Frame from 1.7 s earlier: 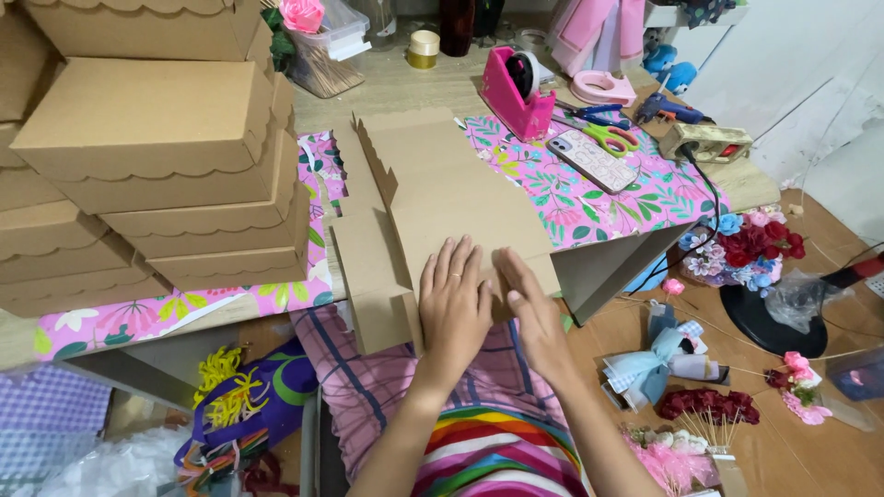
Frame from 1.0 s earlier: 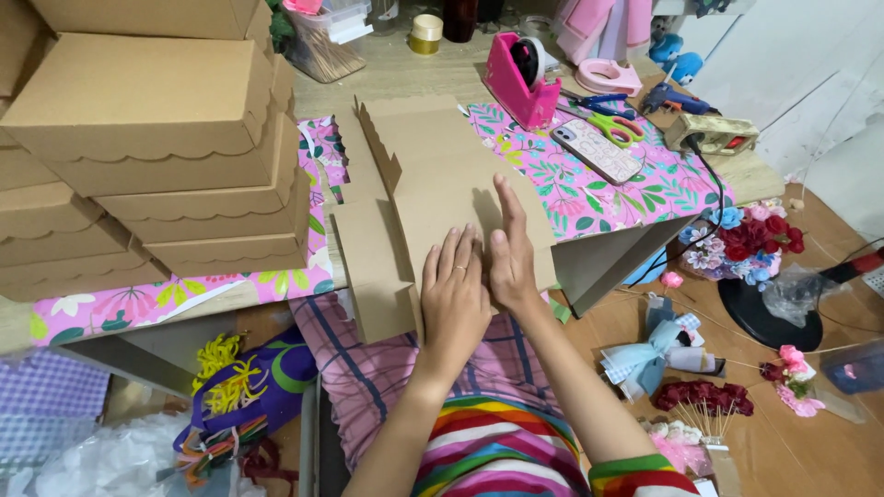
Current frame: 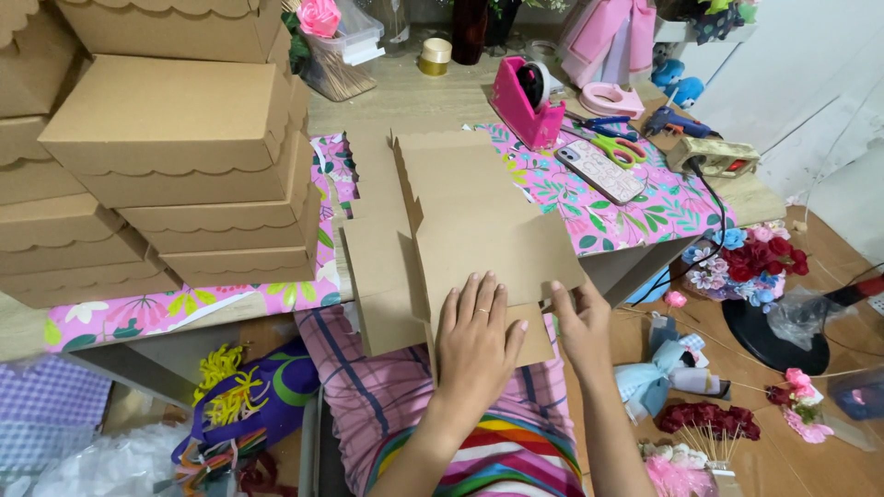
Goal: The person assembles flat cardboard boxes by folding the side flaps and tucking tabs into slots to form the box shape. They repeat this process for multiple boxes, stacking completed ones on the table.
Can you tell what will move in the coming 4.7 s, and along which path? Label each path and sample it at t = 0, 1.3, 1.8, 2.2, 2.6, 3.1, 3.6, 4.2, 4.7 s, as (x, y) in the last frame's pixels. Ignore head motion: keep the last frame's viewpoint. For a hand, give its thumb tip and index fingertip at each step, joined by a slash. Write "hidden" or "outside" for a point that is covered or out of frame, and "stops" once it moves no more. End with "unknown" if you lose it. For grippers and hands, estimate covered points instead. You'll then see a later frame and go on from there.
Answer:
brown cardboard box blank with scalloped flaps: (477, 248) (472, 241) (474, 246) (487, 260) (490, 275) stops
left hand: (525, 321)/(503, 284) (498, 300)/(493, 268) (515, 306)/(495, 271) (507, 337)/(498, 294) (519, 339)/(497, 301) (520, 297)/(532, 276) (511, 283)/(522, 255) (509, 285)/(518, 258) (516, 287)/(518, 261)
right hand: (556, 284)/(551, 277) (522, 311)/(536, 246) (503, 242)/(516, 199) (556, 259)/(562, 252) (551, 299)/(571, 275) (542, 301)/(571, 262) (529, 290)/(542, 257) (507, 281)/(526, 244) (519, 268)/(533, 237)

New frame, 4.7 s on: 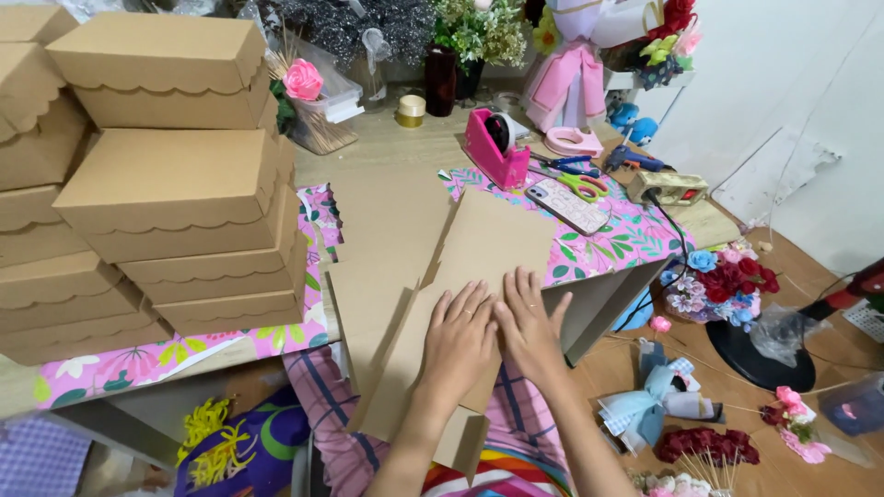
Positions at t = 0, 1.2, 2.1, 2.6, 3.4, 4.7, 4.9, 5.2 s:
brown cardboard box blank with scalloped flaps: (463, 315) (444, 363) (442, 368) (442, 366) (439, 370) (440, 364) (442, 359) (442, 367)
left hand: (493, 322)/(494, 297) (506, 315)/(505, 288) (506, 313)/(503, 281) (493, 312)/(494, 287) (494, 314)/(500, 285) (515, 364)/(525, 335) (509, 364)/(522, 332) (509, 322)/(490, 288)
right hand: (496, 304)/(508, 274) (528, 322)/(540, 294) (491, 318)/(528, 277) (491, 273)/(520, 234) (528, 248)/(535, 257) (533, 235)/(540, 246) (537, 251)/(538, 252) (543, 275)/(529, 257)

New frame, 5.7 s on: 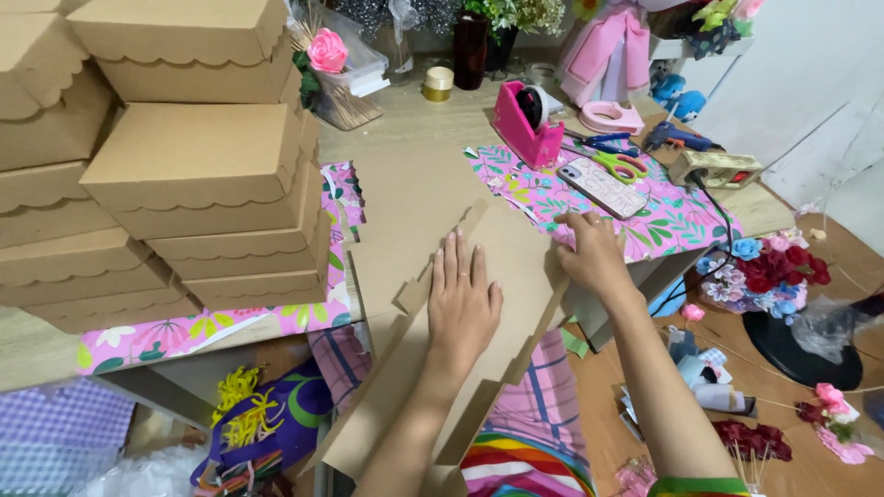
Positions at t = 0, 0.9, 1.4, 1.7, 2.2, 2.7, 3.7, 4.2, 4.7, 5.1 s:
brown cardboard box blank with scalloped flaps: (449, 352) (444, 355) (447, 358) (437, 361) stops
left hand: (498, 283)/(479, 249) (500, 286)/(482, 250) (498, 289)/(484, 256) (558, 311)/(562, 294) (571, 290)/(565, 292) (569, 289)/(565, 292) (568, 298)/(568, 293) stops
right hand: (566, 250)/(557, 222) (519, 217)/(498, 189) (576, 269)/(560, 257) (581, 292)/(584, 269) (597, 300)/(592, 294) (578, 313)/(577, 314) (580, 303)/(581, 309) stops

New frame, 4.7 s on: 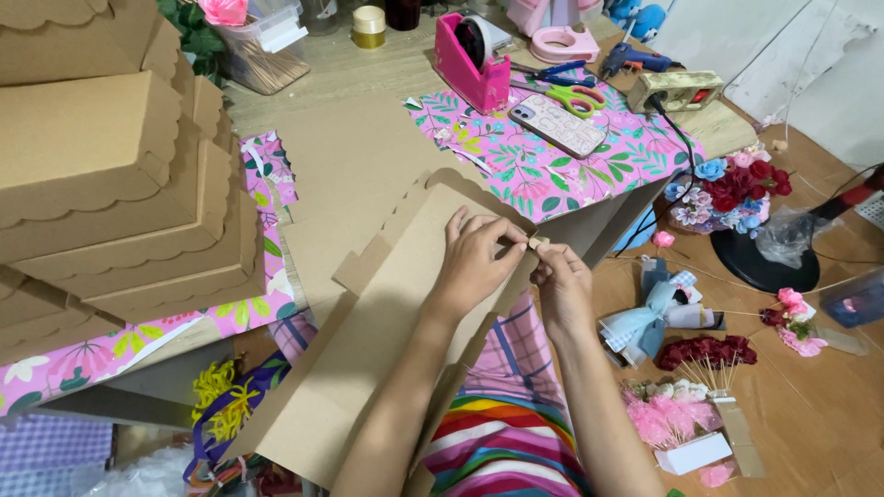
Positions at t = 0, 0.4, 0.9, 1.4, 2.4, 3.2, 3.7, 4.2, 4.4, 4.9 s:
brown cardboard box blank with scalloped flaps: (395, 331) (395, 329) (393, 329) (392, 328) (505, 240) (485, 254) (496, 286) (522, 286) (529, 281) (545, 290)
left hand: (522, 248)/(522, 245) (522, 248)/(523, 245) (522, 248)/(525, 248) (507, 250)/(526, 254) (543, 328)/(573, 301) (415, 253)/(395, 214) (428, 251)/(438, 226) (473, 294)/(480, 274) (495, 300)/(501, 278) (515, 307)/(526, 292)
right hand: (540, 247)/(540, 253) (539, 246)/(541, 255) (529, 247)/(531, 251) (532, 250)/(533, 252) (575, 99)/(577, 108) (513, 105)/(516, 101) (516, 246)/(525, 244) (518, 266)/(524, 271) (526, 279)/(534, 277) (549, 292)/(558, 291)

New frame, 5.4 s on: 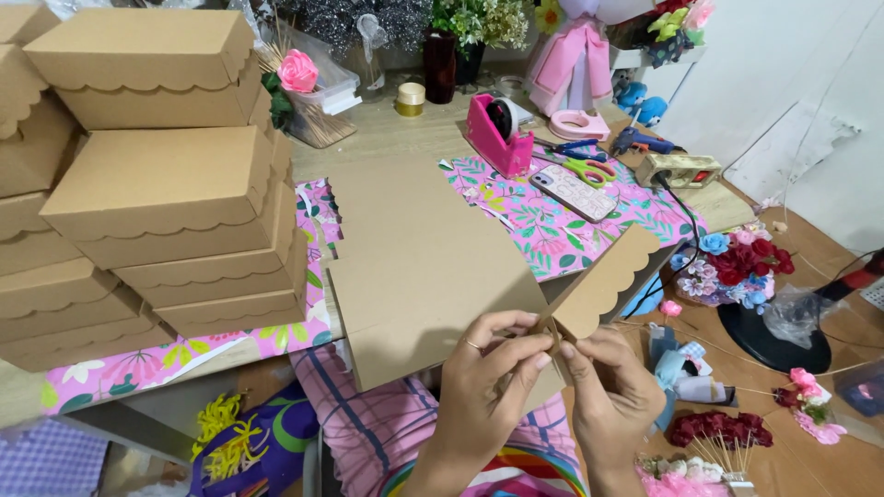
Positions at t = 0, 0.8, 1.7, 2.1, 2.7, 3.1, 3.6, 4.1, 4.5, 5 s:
brown cardboard box blank with scalloped flaps: (569, 338) (571, 336) (568, 340) (574, 342) (575, 349) (568, 355) (561, 345) (517, 338) (513, 331) (525, 328)
left hand: (541, 354)/(550, 340) (541, 354)/(549, 342) (544, 358)/(548, 351) (534, 349)/(533, 341) (531, 350)/(520, 334) (524, 337)/(516, 326) (499, 326)/(489, 321) (425, 269)/(424, 286) (415, 249)/(427, 248) (456, 264)/(448, 277)
right hand: (565, 346)/(569, 349) (573, 345)/(575, 341) (569, 351)/(575, 350) (555, 347)/(562, 346) (550, 343)/(557, 329) (542, 339)/(546, 318) (514, 322)/(518, 316) (634, 345)/(631, 337) (596, 344)/(599, 313) (621, 325)/(625, 314)

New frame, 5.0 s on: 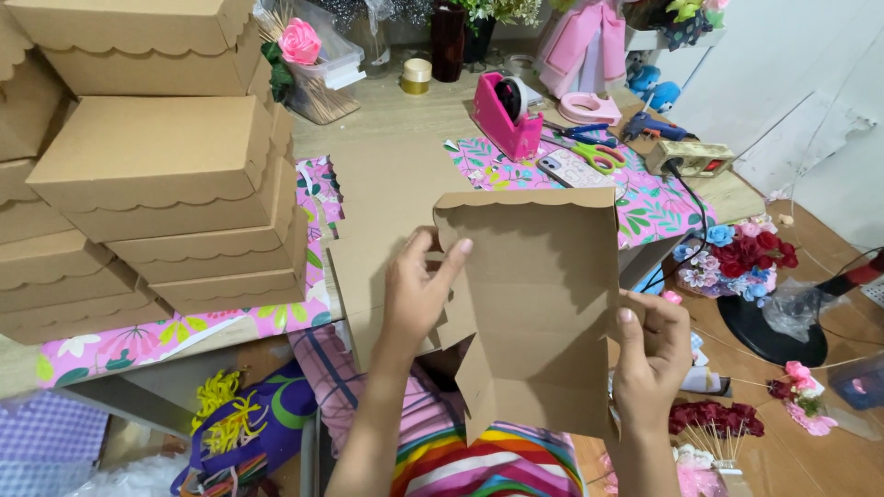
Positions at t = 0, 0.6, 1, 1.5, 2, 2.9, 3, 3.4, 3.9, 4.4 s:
brown cardboard box blank with scalloped flaps: (532, 311) (548, 299) (548, 304) (582, 319) (620, 329) (595, 333) (595, 332) (561, 342) (549, 309) (545, 290)
left hand: (464, 243)/(455, 256) (477, 284)/(492, 244) (472, 287)/(493, 257) (547, 337)/(547, 275) (577, 414)/(596, 330) (527, 372)/(573, 320) (548, 367)/(563, 308) (522, 320)/(521, 286) (470, 296)/(473, 270) (474, 301)/(476, 274)
right hand: (630, 310)/(635, 299) (624, 299)/(637, 277) (615, 303)/(623, 280) (619, 288)/(614, 303) (616, 290)/(604, 274) (614, 313)/(642, 346) (605, 314)/(608, 338) (584, 350)/(568, 335) (605, 311)/(613, 301) (611, 307)/(614, 277)

